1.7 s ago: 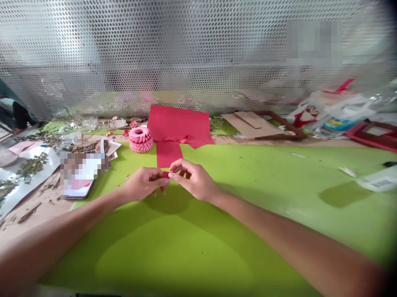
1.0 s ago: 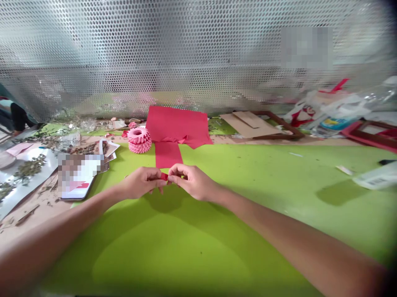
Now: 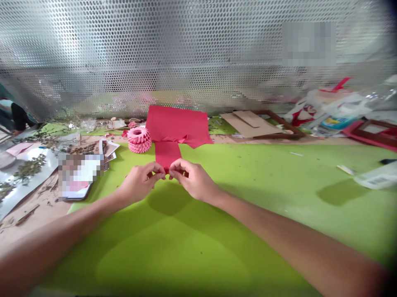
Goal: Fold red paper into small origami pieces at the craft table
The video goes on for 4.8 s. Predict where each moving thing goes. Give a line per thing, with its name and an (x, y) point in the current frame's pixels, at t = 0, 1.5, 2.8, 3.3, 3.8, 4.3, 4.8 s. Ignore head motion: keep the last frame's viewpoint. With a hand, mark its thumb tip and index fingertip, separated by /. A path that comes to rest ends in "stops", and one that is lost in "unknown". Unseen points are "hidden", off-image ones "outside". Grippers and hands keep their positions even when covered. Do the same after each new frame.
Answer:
left hand: (162, 175)/(162, 177) (166, 180)/(163, 189) (165, 172)/(160, 188) (164, 176)/(154, 186) (166, 178)/(158, 188) (167, 181)/(165, 189) (161, 180)/(165, 184)
right hand: (168, 171)/(170, 174) (170, 177)/(173, 186) (167, 175)/(161, 180) (169, 174)/(174, 186) (166, 178)/(171, 185) stops

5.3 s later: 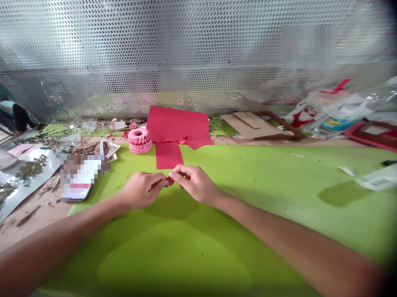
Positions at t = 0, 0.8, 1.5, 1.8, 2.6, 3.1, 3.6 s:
small folded red paper piece: (170, 180) (171, 181) (169, 177) (177, 171) (185, 155) hidden hidden
left hand: (163, 181)/(165, 187) (166, 182)/(163, 191) (166, 180)/(162, 191) (140, 151)/(134, 164) (166, 180)/(168, 164) (161, 182)/(166, 169) (163, 180)/(167, 165)
right hand: (169, 174)/(172, 184) (169, 175)/(173, 184) (169, 176)/(172, 185) (173, 166)/(176, 174) (180, 158)/(180, 160) (195, 139)/(203, 134) (201, 142)/(203, 139)

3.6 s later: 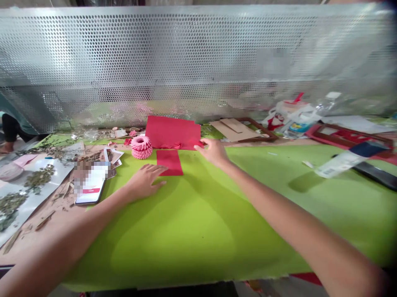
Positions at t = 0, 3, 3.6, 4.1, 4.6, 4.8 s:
small red paper rectangle: (169, 163) (166, 171) stops
left hand: (165, 181)/(167, 168) (159, 170)/(164, 161) (168, 182)/(170, 165) (167, 173)/(167, 166) (164, 171)/(163, 171) (163, 171)/(162, 172)
right hand: (196, 147)/(197, 144) (189, 158)/(192, 169) (169, 168)/(170, 172) (169, 171)/(169, 176) (168, 172)/(168, 171) (169, 172)/(167, 170)

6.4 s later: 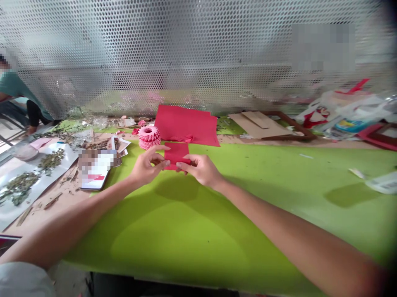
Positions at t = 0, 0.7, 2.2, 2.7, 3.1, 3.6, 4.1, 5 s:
small red paper rectangle: (176, 158) (177, 160) (172, 176) (175, 173) stops
left hand: (169, 162)/(169, 150) (172, 163)/(169, 151) (172, 171)/(172, 173) (172, 170)/(172, 173) (173, 174)/(176, 169) (172, 169)/(173, 170) stops
right hand: (175, 164)/(177, 167) (181, 165)/(177, 162) (175, 180)/(176, 181) (179, 172)/(179, 173) (181, 169)/(181, 171) (178, 172)/(179, 171) (180, 171)/(179, 171) (184, 175)/(180, 176)

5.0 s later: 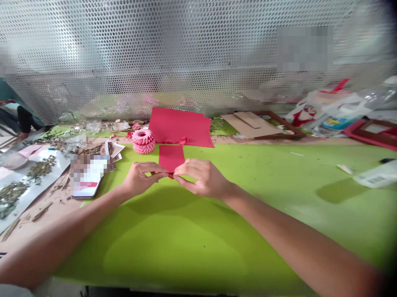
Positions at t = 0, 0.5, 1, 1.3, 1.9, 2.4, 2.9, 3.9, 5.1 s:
small red paper rectangle: (171, 175) (172, 171) (171, 171) (170, 169) (168, 168) (167, 167) (170, 167) (170, 173) (171, 168)
left hand: (167, 173)/(169, 174) (166, 171)/(168, 172) (167, 171)/(169, 172) (164, 169)/(167, 169) (159, 168)/(164, 168) (160, 168)/(164, 169) (162, 165)/(165, 165) (169, 170)/(168, 174) (166, 170)/(167, 172)
right hand: (177, 178)/(174, 179) (175, 177)/(173, 169) (173, 172)/(173, 172) (174, 172)/(172, 168) (177, 171)/(171, 169) (176, 171)/(168, 168) (170, 170)/(170, 167) (172, 172)/(171, 177) (175, 167)/(175, 168)

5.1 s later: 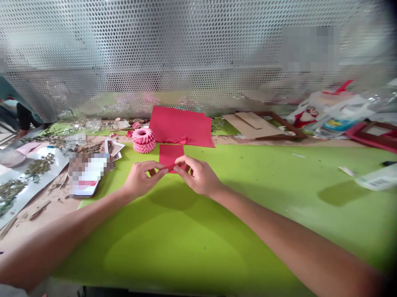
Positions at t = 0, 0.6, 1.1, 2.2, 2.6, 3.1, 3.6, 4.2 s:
left hand: (167, 170)/(167, 172) (169, 172)/(167, 171) (170, 169)/(165, 171) (171, 171)/(164, 172) (170, 170)/(164, 169) (170, 172)/(165, 169) (169, 170)/(168, 171) (169, 169)/(165, 184)
right hand: (175, 167)/(176, 168) (176, 169)/(173, 169) (181, 173)/(174, 173) (170, 178)/(168, 177) (169, 176)/(170, 178) (168, 182)/(167, 183) (168, 180)/(170, 182) (169, 179)/(169, 181)

